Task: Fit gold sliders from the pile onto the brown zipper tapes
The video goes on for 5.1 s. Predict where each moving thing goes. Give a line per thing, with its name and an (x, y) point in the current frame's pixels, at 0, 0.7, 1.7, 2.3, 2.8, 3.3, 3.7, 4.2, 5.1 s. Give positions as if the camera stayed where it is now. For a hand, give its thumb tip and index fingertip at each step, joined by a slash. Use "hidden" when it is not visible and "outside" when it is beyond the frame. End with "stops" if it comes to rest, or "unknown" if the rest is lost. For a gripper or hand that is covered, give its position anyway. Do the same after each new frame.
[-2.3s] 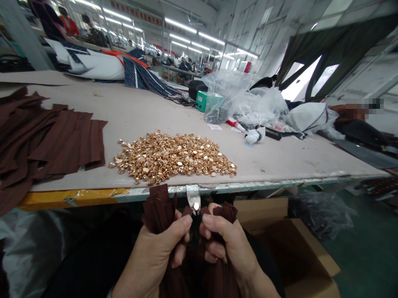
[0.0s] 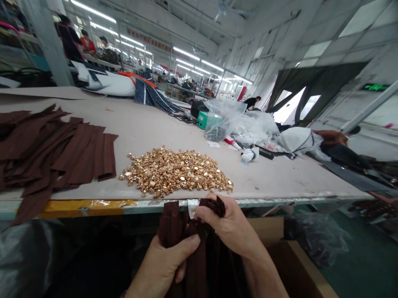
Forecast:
bundle of plain brown zipper tapes: (170, 226) (166, 230) (165, 230) (164, 232) (166, 235) (177, 247) (158, 238) (167, 238) (169, 220)
bundle of brown zippers with sliders: (215, 208) (201, 189) (210, 194) (215, 200) (217, 227) (220, 247) (230, 240) (222, 283) (221, 226)
brown zipper tape: hidden hidden hidden hidden hidden hidden (196, 266) (190, 274) (194, 257)
left hand: (199, 229)/(195, 233) (193, 231)/(190, 239) (191, 230)/(191, 237) (190, 235)/(191, 234) (191, 241)/(193, 245) (206, 260)/(202, 257) (186, 235)/(186, 241) (191, 239)/(189, 258) (197, 229)/(191, 242)
right hand: (196, 208)/(199, 219) (199, 187)/(202, 190) (199, 190)/(199, 191) (201, 201)/(204, 206) (197, 221)/(196, 232) (193, 247)/(198, 246) (205, 238)/(204, 244) (203, 265)/(196, 263) (205, 228)/(209, 240)

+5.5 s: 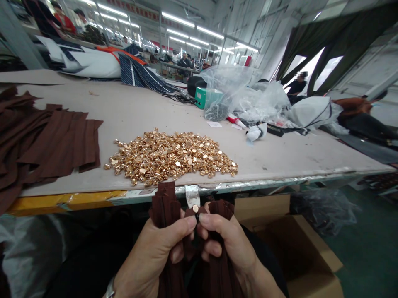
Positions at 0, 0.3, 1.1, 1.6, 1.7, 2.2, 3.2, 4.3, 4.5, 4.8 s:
bundle of plain brown zipper tapes: (165, 207) (165, 207) (163, 207) (169, 201) (170, 204) (165, 221) (165, 224) (179, 237) (177, 237) (157, 233)
bundle of brown zippers with sliders: (221, 210) (220, 209) (218, 199) (206, 182) (209, 194) (224, 180) (219, 218) (219, 244) (214, 252) (232, 233)
brown zipper tape: (194, 244) (194, 241) (196, 234) (197, 227) (197, 238) hidden hidden hidden hidden hidden
left hand: (198, 217)/(192, 232) (198, 215)/(194, 230) (187, 205)/(183, 238) (195, 204)/(189, 225) (201, 214)/(193, 227) (195, 230)/(188, 234) (194, 234)/(193, 229) (205, 254)/(203, 243) (211, 278)/(206, 251) (186, 236)/(185, 242)
right hand: (201, 215)/(206, 232) (201, 213)/(205, 231) (196, 201)/(204, 213) (189, 181)/(193, 187) (187, 197)/(194, 205) (214, 175)/(216, 182) (203, 208)/(201, 212) (183, 242)/(181, 227) (185, 256)/(185, 253) (200, 246)/(202, 227)

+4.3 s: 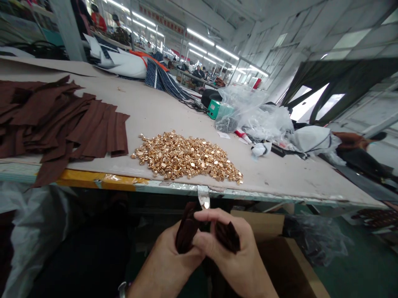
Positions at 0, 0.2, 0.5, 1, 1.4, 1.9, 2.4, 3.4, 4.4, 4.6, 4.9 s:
bundle of plain brown zipper tapes: (187, 228) (188, 227) (173, 220) (166, 212) (175, 214) (176, 209) (179, 198) (181, 193) (184, 196) (188, 212) (180, 211)
bundle of brown zippers with sliders: (227, 236) (222, 242) (238, 229) (236, 226) (230, 261) (234, 222) (229, 212) (227, 206) (224, 186) (228, 205) (237, 188)
brown zipper tape: hidden hidden (197, 235) (202, 248) (195, 250) (204, 246) (204, 237) (204, 230) (207, 221) (230, 249) (229, 244)
gold zipper slider: (206, 205) (206, 205) (206, 205) (206, 205) (206, 205) (206, 205) (206, 205) (206, 205) (207, 206) (227, 231) hidden
left hand: (210, 246)/(209, 237) (216, 266)/(212, 243) (199, 225)/(194, 232) (190, 212)/(188, 231) (199, 220)/(195, 234) (199, 217)/(195, 234) (204, 212)/(198, 223) (207, 205)/(201, 213) (207, 205)/(195, 224) (213, 221)/(204, 234) (205, 218)/(197, 230)
right hand: (196, 230)/(194, 217) (197, 243)/(197, 240) (210, 236)/(210, 222) (211, 226)/(211, 230) (209, 243)/(205, 243) (215, 222)/(209, 236) (213, 214)/(218, 226) (210, 205)/(212, 222) (207, 183)/(207, 187) (207, 209)/(219, 213) (226, 183)/(223, 181)

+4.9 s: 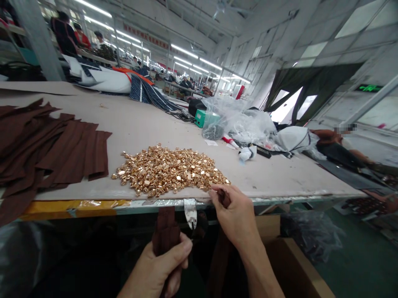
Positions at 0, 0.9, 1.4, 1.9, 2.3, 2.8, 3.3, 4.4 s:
bundle of brown zippers with sliders: (224, 198) (219, 245) (212, 244) (207, 232) (217, 235) (216, 237) (216, 235) (204, 262)
gold zipper slider: hidden (192, 236) (190, 225) (191, 224) (191, 224) (190, 225) (191, 227) (193, 220)
left hand: (192, 236)/(186, 250) (191, 235)/(190, 235) (194, 235)/(190, 231) (198, 251)/(194, 239) (185, 221)/(191, 245) (188, 225)/(189, 246) (193, 230)/(190, 247) (176, 234)/(194, 244)
right hand: (213, 195)/(210, 192) (194, 239)/(192, 242) (199, 233)/(190, 226) (193, 228)/(188, 223) (197, 227)/(192, 222) (196, 233)/(190, 225) (195, 232)/(189, 230) (175, 275)/(177, 267)

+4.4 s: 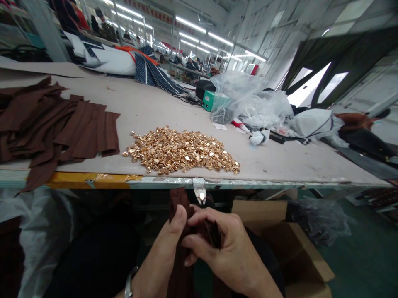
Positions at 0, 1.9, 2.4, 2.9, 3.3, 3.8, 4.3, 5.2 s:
bundle of plain brown zipper tapes: (178, 204) hidden hidden hidden (171, 194) (175, 190) stops
bundle of brown zippers with sliders: (213, 233) hidden hidden (235, 207) (226, 200) (225, 197) (224, 196) (220, 169)
brown zipper tape: (185, 248) hidden hidden (203, 232) (199, 229) (200, 224) (201, 222) (204, 211)
right hand: (185, 241)/(187, 234) (198, 241)/(188, 232) unknown

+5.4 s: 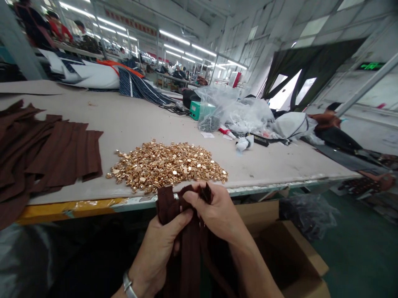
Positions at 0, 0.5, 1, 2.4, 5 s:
bundle of plain brown zipper tapes: (167, 207) (150, 224) (123, 230) (165, 223) hidden
bundle of brown zippers with sliders: (205, 195) (226, 190) (206, 179) (212, 237) (220, 235)
gold zipper slider: hidden hidden hidden (187, 220) (191, 212)
left hand: (194, 212)/(187, 225) (179, 219)/(173, 240) (155, 231)/(149, 242) (189, 224)/(189, 227) unknown
right hand: (187, 195)/(188, 202) (209, 186)/(218, 195) (207, 183)/(209, 180) (197, 230)/(187, 223) (200, 239)/(199, 248)

